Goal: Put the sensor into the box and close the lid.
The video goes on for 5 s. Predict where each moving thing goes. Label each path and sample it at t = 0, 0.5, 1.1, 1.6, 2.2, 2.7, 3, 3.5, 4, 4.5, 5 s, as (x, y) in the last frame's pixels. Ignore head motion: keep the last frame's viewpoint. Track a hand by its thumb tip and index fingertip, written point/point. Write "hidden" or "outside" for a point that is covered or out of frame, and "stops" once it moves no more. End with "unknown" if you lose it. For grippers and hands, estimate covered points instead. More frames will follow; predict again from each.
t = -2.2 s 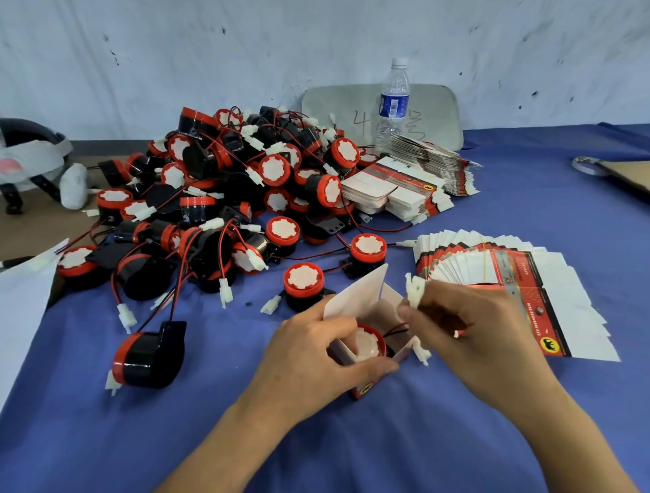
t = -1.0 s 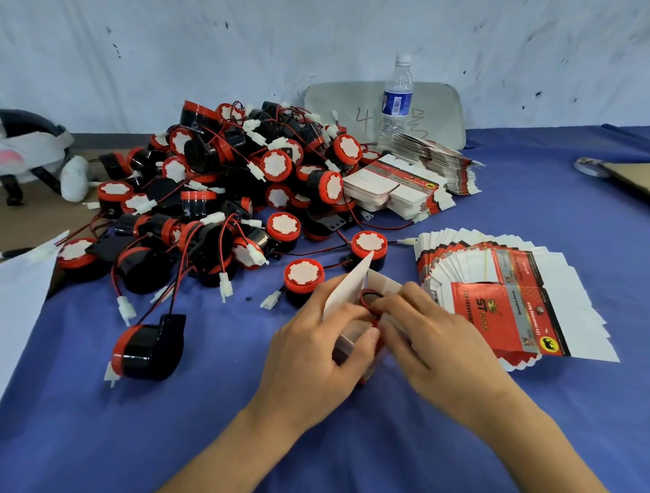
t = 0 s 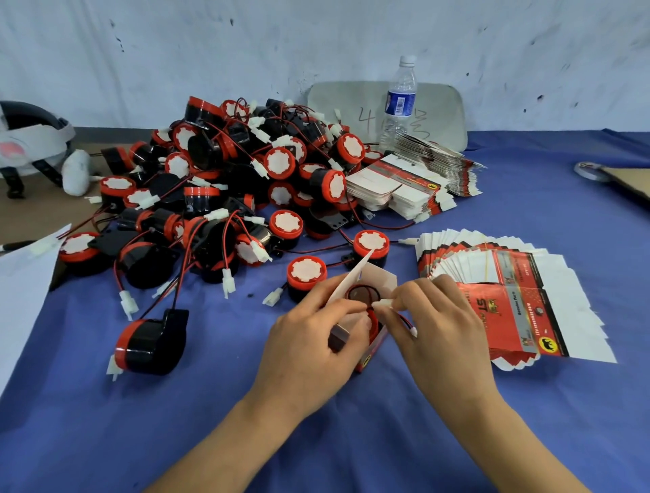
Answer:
red and black wired sensor: (362, 323) (355, 322) (357, 323) (352, 322) (353, 319) (355, 319) (355, 322) (351, 322) (355, 325) (360, 324) (344, 323)
left hand: (366, 313)/(370, 302) (369, 320)/(364, 257) (375, 323)/(372, 260) (369, 316)/(366, 262) (363, 309)/(361, 262) (373, 316)/(363, 265) (373, 319)/(363, 263) (368, 312)/(363, 261) (368, 313)/(364, 265) (376, 324)/(350, 247) (347, 307)/(300, 234)
right hand: (387, 296)/(403, 312) (401, 289)/(401, 278) (403, 320)/(398, 315) (374, 319)/(365, 326) (390, 321)/(366, 289) (387, 312)/(385, 279) (388, 311)/(368, 276) (374, 284)/(394, 235) (370, 288)/(386, 240) (371, 304)/(376, 239) (361, 296)/(346, 262)

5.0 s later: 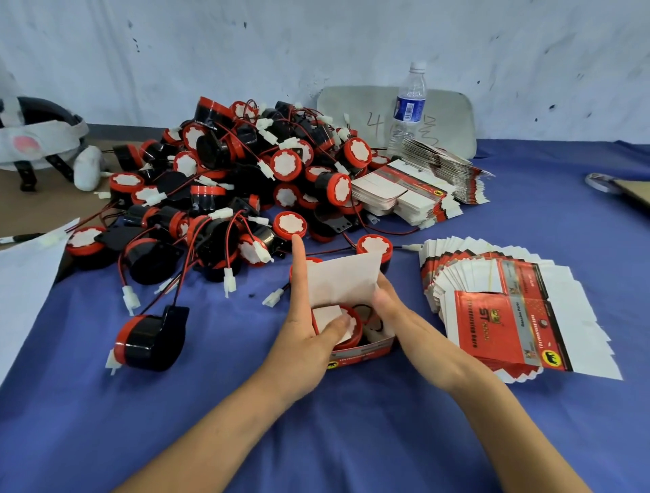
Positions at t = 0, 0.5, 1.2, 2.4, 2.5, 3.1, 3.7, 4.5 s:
red and white packaging box: (350, 325) (351, 330) (358, 330) (359, 333) (358, 333) (344, 315) (341, 313) (332, 310)
left hand: (347, 311)/(302, 236) (335, 310)/(352, 275) (361, 310)/(363, 288) (367, 332)/(364, 326) (366, 330)/(362, 326) (350, 315)/(354, 305) (341, 322)/(351, 303) (312, 323)/(317, 317)
right hand: (361, 301)/(348, 265) (363, 309)/(347, 275) (372, 299)/(359, 281) (371, 344)/(365, 328) (372, 342)/(364, 325) (361, 314)/(355, 289) (363, 314)/(354, 290) (338, 324)/(332, 305)

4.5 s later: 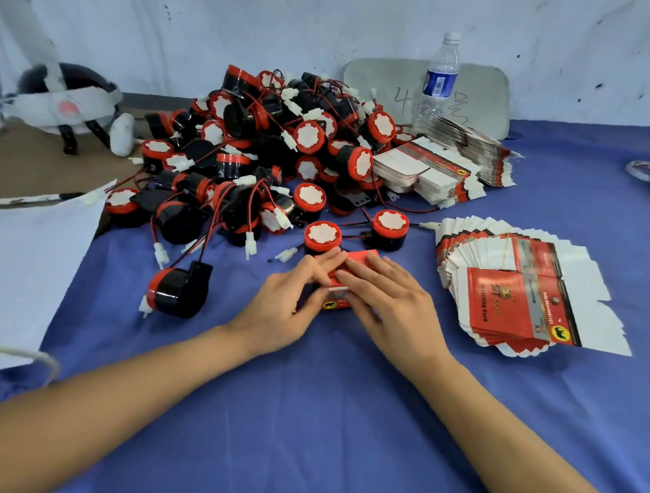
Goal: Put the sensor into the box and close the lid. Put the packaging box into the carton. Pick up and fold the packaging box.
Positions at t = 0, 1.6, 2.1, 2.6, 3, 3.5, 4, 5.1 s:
red and white packaging box: (345, 282) (582, 250) outside hidden hidden hidden hidden hidden
red and white packaging box: (536, 306) (536, 306) (554, 309) (559, 221) (573, 240) (573, 246) (529, 237) (362, 251)
left hand: (325, 288)/(330, 283) (418, 236)/(428, 235) (527, 335)/(523, 276) (501, 223)/(498, 227) (526, 254)/(538, 244) (531, 245)/(540, 247) (463, 244)/(450, 187) (347, 249)/(322, 194)
right hand: (350, 291)/(345, 272) (602, 262)/(643, 277) unknown

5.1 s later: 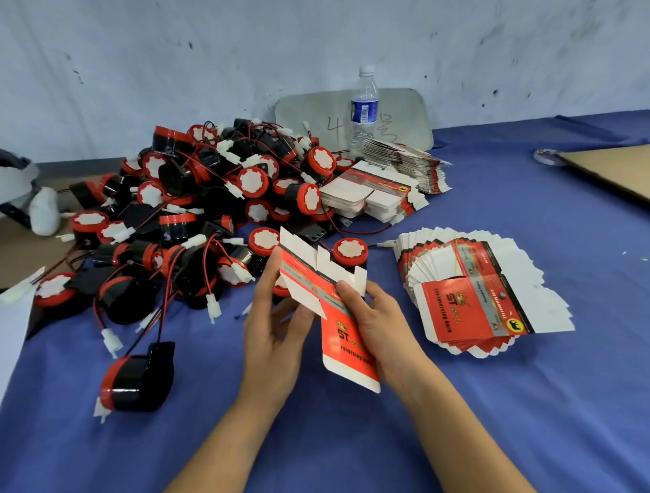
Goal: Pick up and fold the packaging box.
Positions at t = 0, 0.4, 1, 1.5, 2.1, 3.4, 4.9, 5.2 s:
red and white packaging box: (330, 300) (322, 293) (328, 291) (331, 285) (332, 290) (318, 312) (324, 325) (332, 317)
left hand: (315, 297)/(278, 246) (309, 297)/(287, 254) (313, 291)/(285, 242) (305, 293)/(277, 246) (323, 333)/(347, 307) (345, 328)/(290, 260) (308, 307)/(310, 294) (325, 294)/(331, 250)
right hand: (337, 280)/(333, 285) (349, 261)/(325, 272) (352, 272)/(335, 274) (356, 265)/(353, 256) (324, 285)/(354, 235) (316, 292)/(310, 257) (302, 304)/(313, 301) (314, 298)/(337, 276)

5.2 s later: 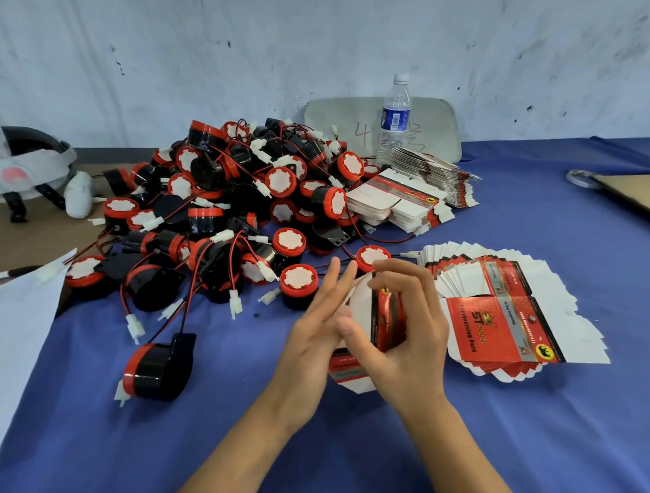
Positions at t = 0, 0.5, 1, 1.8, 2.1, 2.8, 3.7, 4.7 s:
red and white packaging box: (364, 327) (342, 298) (337, 318) (344, 311) (340, 307) (325, 292) (348, 293) (340, 303)
left hand: (354, 302)/(361, 258) (325, 285)/(310, 243) (340, 307)/(330, 269) (346, 288)/(335, 269) (344, 300)/(336, 273) (298, 287)/(308, 255) (335, 294)/(322, 256) (324, 305)/(341, 264)
right hand: (342, 306)/(366, 285) (355, 276)/(360, 262) (338, 292)/(332, 252) (333, 305)/(331, 287) (357, 315)/(325, 304) (371, 279)/(343, 282) (369, 297)/(348, 273) (377, 303)/(335, 275)

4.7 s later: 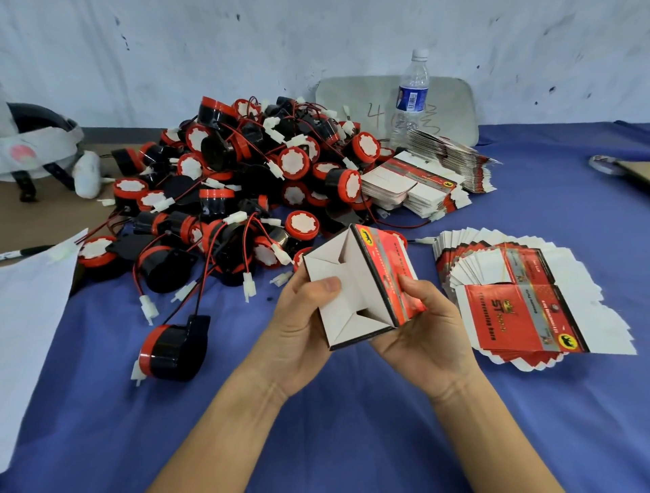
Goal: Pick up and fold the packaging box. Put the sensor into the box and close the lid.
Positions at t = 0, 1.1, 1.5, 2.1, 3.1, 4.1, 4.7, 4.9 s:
red and white packaging box: (362, 287) (388, 317) (364, 346) (363, 352) (363, 352) (382, 361) (375, 327) (375, 327)
red and black wired sensor: (304, 259) (304, 259) (304, 259) (368, 258) (415, 334) (377, 316) (379, 321) (378, 322)
left hand: (346, 289)/(361, 247) (300, 252)/(321, 235) (329, 287)/(365, 301) (329, 272)/(333, 243) (437, 343)/(418, 267) (402, 328)/(359, 236) (391, 323)/(371, 236) (393, 319)/(372, 237)
right hand: (403, 288)/(353, 259) (403, 304)/(383, 310) (399, 278)/(395, 272) (454, 254)/(449, 260) (458, 252)/(463, 256) (356, 313)/(356, 274) (363, 322)/(344, 291) (364, 316)/(348, 299)

